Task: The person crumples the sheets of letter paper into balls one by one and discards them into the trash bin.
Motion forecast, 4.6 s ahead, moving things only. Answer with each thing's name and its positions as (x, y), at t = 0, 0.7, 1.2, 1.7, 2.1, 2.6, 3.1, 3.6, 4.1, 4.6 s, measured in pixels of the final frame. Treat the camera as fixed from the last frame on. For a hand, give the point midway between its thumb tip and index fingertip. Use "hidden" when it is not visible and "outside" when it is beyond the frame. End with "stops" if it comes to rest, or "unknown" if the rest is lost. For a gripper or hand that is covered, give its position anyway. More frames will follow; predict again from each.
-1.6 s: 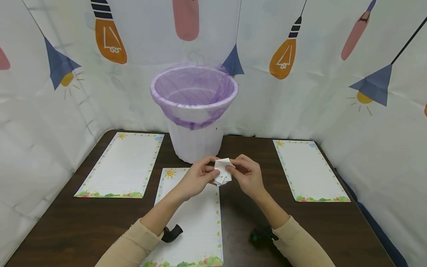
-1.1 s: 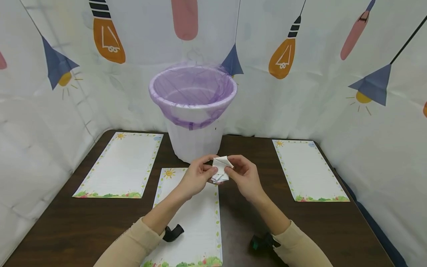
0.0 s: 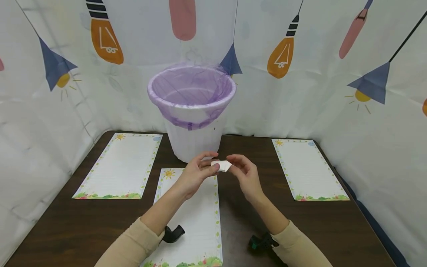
crumpled white paper wad: (222, 166) (222, 162) (222, 164) (222, 163) (224, 162) (224, 165) (224, 165) (223, 158) (226, 157) (240, 140)
left hand: (213, 162) (217, 162) (213, 160) (213, 159) (213, 160) (214, 163) (213, 162) (210, 158) (212, 158) (190, 137)
right hand: (221, 163) (219, 163) (217, 164) (216, 163) (218, 161) (217, 163) (216, 163) (220, 156) (224, 153) (240, 135)

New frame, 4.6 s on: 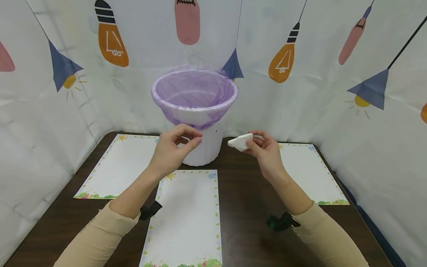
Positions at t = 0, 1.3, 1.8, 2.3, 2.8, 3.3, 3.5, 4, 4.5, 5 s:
crumpled white paper wad: (241, 142) (242, 105) (235, 91) (223, 82) hidden hidden hidden hidden hidden hidden
left hand: (193, 138) (146, 93) (147, 93) (147, 93) (147, 93) (144, 97) (142, 102) (147, 122) (152, 137) (153, 143)
right hand: (242, 137) (244, 97) (237, 84) (223, 73) (215, 71) (227, 100) (230, 123) (221, 169) (209, 180) (203, 184)

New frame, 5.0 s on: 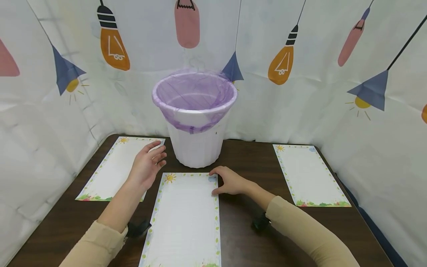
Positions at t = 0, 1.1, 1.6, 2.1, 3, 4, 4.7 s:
letter paper with decorated border: (185, 219) (206, 220) (206, 223) (202, 217) (202, 194) (214, 199) (211, 206)
left hand: (154, 145) (160, 154) (163, 156) (164, 160) (174, 177) (167, 182) (170, 180)
right hand: (203, 186) (221, 187) (223, 186) (230, 182) (242, 172) (254, 170) (244, 182)

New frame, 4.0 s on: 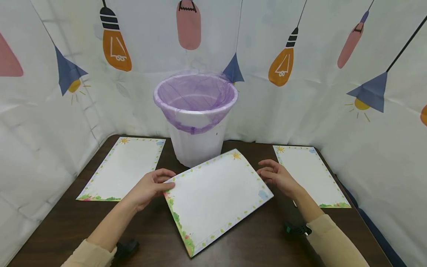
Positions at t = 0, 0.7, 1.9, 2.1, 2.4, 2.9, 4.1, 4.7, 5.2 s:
letter paper with decorated border: (215, 199) (211, 206) (218, 190) (218, 190) (218, 189) (219, 191) (219, 201) (216, 203) (214, 203)
left hand: (167, 182) (170, 180) (171, 181) (169, 179) (170, 179) (173, 182) (199, 186) stops
right hand: (254, 171) (244, 183) (252, 178) (252, 178) (252, 179) (250, 181) (229, 182) (214, 187) (211, 187)

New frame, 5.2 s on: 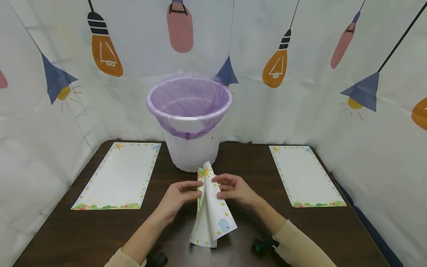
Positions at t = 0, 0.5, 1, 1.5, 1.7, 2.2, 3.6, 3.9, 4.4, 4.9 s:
letter paper with decorated border: (211, 207) (211, 208) (216, 203) (215, 199) (214, 199) (213, 202) (210, 196) (214, 193) (218, 191) (220, 198)
left hand: (196, 191) (197, 191) (203, 186) (202, 183) (201, 183) (204, 184) (198, 180) (196, 178) (198, 179) (199, 181)
right hand: (208, 191) (206, 191) (211, 188) (208, 186) (207, 185) (208, 188) (220, 182) (221, 182) stops

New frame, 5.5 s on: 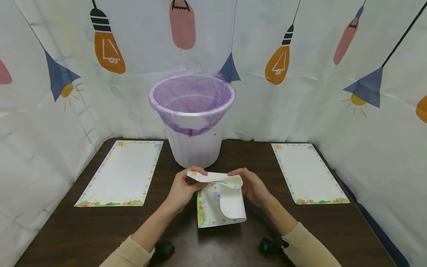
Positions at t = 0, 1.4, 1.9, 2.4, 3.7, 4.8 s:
letter paper with decorated border: (220, 196) (220, 200) (222, 194) (218, 187) (224, 179) (218, 171)
right hand: (228, 175) (217, 182) (215, 177) (224, 176) (228, 173) (220, 172)

